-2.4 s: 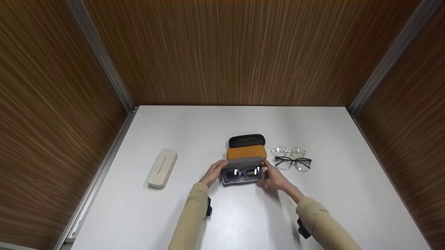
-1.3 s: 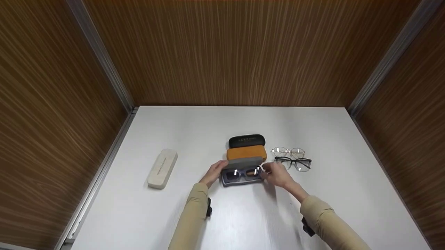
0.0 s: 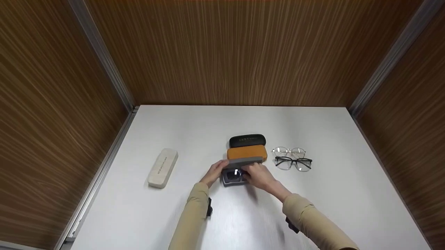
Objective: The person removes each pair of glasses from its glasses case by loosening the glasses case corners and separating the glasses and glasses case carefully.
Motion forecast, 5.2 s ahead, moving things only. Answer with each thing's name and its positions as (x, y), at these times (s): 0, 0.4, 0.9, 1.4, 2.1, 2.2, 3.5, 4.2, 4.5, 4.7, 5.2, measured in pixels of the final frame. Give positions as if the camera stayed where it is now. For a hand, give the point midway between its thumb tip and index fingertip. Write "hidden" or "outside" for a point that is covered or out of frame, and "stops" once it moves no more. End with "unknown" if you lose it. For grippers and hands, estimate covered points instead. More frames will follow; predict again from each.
purple sunglasses: hidden (239, 174) (239, 174) (239, 174) (239, 175) (239, 175) (252, 175) (266, 173) (272, 173) (277, 172) (286, 173)

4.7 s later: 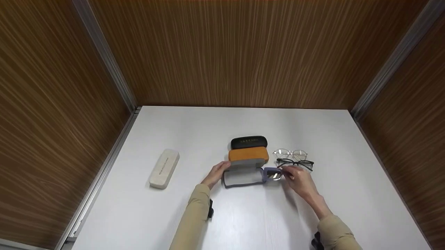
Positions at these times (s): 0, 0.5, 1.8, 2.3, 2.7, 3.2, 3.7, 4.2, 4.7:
purple sunglasses: (279, 174) (287, 175) (295, 176) (295, 176) (295, 176) (295, 176) (300, 176) stops
right hand: (287, 170) (295, 170) (303, 171) (303, 171) (302, 170) (299, 168) (275, 167) (264, 169) (261, 171)

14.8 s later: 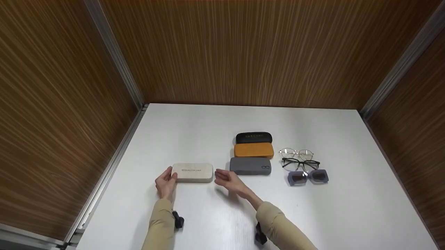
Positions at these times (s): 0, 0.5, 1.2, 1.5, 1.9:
grey glasses case: (250, 166) (250, 166) (254, 165) (257, 165) (261, 167)
cream glasses case: (193, 172) (201, 174) (214, 177) (217, 179) (222, 183)
left hand: (178, 169) (187, 169) (200, 172) (204, 174) (208, 176)
right hand: (220, 173) (225, 175) (238, 179) (242, 181) (247, 184)

